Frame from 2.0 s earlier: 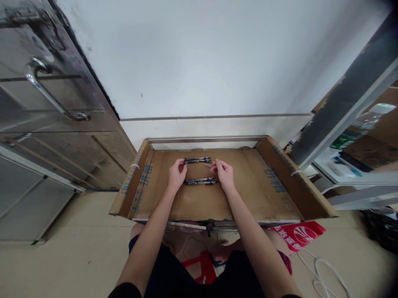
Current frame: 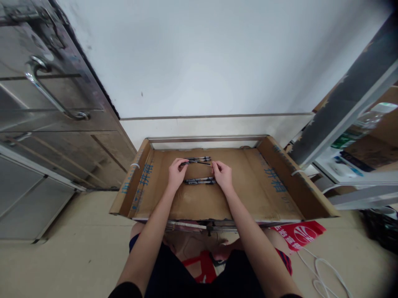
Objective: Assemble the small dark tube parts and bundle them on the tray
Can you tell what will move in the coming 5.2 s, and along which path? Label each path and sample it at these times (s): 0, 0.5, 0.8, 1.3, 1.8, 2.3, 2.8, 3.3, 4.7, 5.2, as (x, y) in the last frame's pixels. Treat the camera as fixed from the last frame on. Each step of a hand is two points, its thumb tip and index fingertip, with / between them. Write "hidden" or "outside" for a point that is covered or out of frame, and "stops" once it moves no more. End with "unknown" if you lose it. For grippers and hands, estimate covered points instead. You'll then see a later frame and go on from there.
black pen grip section: (184, 164) (187, 166) (192, 169) (186, 164) stops
clear pen barrel: (210, 165) (211, 165) (207, 167) (211, 165) (211, 165) (213, 160) (218, 157) (217, 155) (209, 159) (208, 163)
left hand: (187, 164)/(190, 161) (190, 167)/(193, 164) (194, 169)/(198, 166) (189, 165)/(192, 162) (187, 165)/(190, 162) (186, 165)/(189, 161) (186, 164)/(188, 160) (186, 164)/(188, 161) (188, 165)/(190, 161) (188, 164)/(193, 162)
right hand: (213, 162)/(211, 169) (215, 160)/(212, 168) (208, 164)/(206, 171) (216, 163)/(214, 163) (213, 165)/(212, 166) (218, 159)/(217, 159) (223, 159)/(221, 158) (218, 161)/(217, 157) (216, 161)/(213, 160) (214, 162)/(213, 161)

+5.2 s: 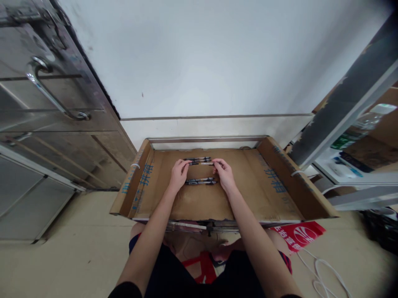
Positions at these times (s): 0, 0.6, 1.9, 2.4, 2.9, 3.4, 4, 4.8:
right hand: (215, 162)/(213, 161) (213, 163)/(210, 163) (215, 162)/(212, 161) (215, 161)/(213, 161) (215, 161)/(213, 160) (216, 160)/(214, 160) (217, 160)/(214, 160) (222, 158)/(211, 158)

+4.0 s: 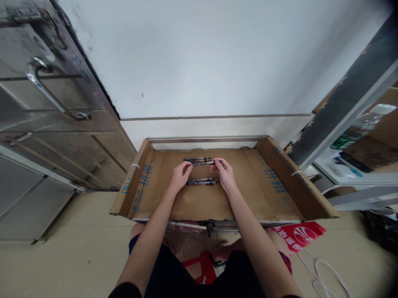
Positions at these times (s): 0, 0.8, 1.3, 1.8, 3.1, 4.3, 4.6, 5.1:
black pen grip section: (193, 165) (193, 163) (192, 163) (193, 163) (195, 176) (191, 178) stops
clear pen barrel: (209, 162) (210, 161) (209, 161) (209, 161) (206, 175) stops
left hand: (192, 167)/(193, 166) (191, 166)/(191, 164) (191, 166)/(190, 164) (192, 167)/(191, 164) (201, 178)/(201, 175) (191, 172)/(193, 173) (183, 167)/(185, 168) (178, 160)/(179, 162)
right hand: (217, 160)/(214, 160) (222, 158)/(211, 158) (220, 160)/(213, 159) (220, 159)/(212, 159) (207, 167)/(209, 175) (213, 169)/(210, 171) (217, 166)/(213, 166) (218, 162)/(214, 159)

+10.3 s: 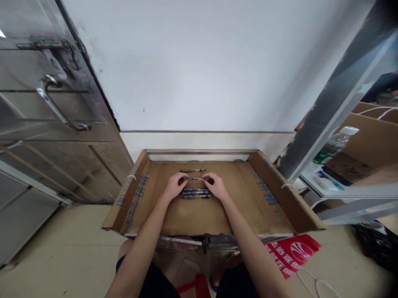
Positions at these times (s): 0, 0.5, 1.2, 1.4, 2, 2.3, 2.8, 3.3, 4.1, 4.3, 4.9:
left hand: (187, 180)/(189, 177) (188, 181)/(189, 178) (186, 180)/(187, 179) (185, 180)/(186, 179) (184, 179)/(186, 176) (185, 178)/(187, 176) (185, 178)/(188, 176) (182, 177)/(184, 174) (181, 178)/(181, 176) (180, 176)/(181, 176) (186, 183)/(188, 181)
right hand: (204, 180)/(202, 178) (204, 180)/(201, 179) (206, 180)/(203, 179) (206, 180)/(203, 178) (214, 179)/(211, 176) (210, 177)/(208, 174) (204, 178)/(202, 178) (209, 178)/(207, 178) (213, 178)/(209, 178) (211, 179)/(207, 179) (207, 183)/(203, 182)

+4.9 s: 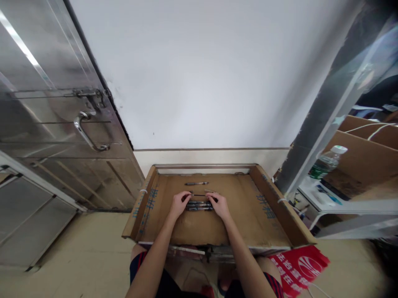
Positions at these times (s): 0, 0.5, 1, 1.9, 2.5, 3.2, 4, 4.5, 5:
left hand: (190, 196)/(192, 194) (187, 192)/(189, 196) (189, 195)/(188, 194) (189, 195)/(189, 195) (190, 195)/(190, 196) (190, 196)/(191, 197) (187, 194)/(189, 191) stops
right hand: (210, 196)/(206, 195) (213, 194)/(210, 192) (216, 194)/(214, 192) (214, 195)/(210, 193) (214, 195)/(210, 193) (212, 196)/(209, 194) (216, 194)/(213, 192) stops

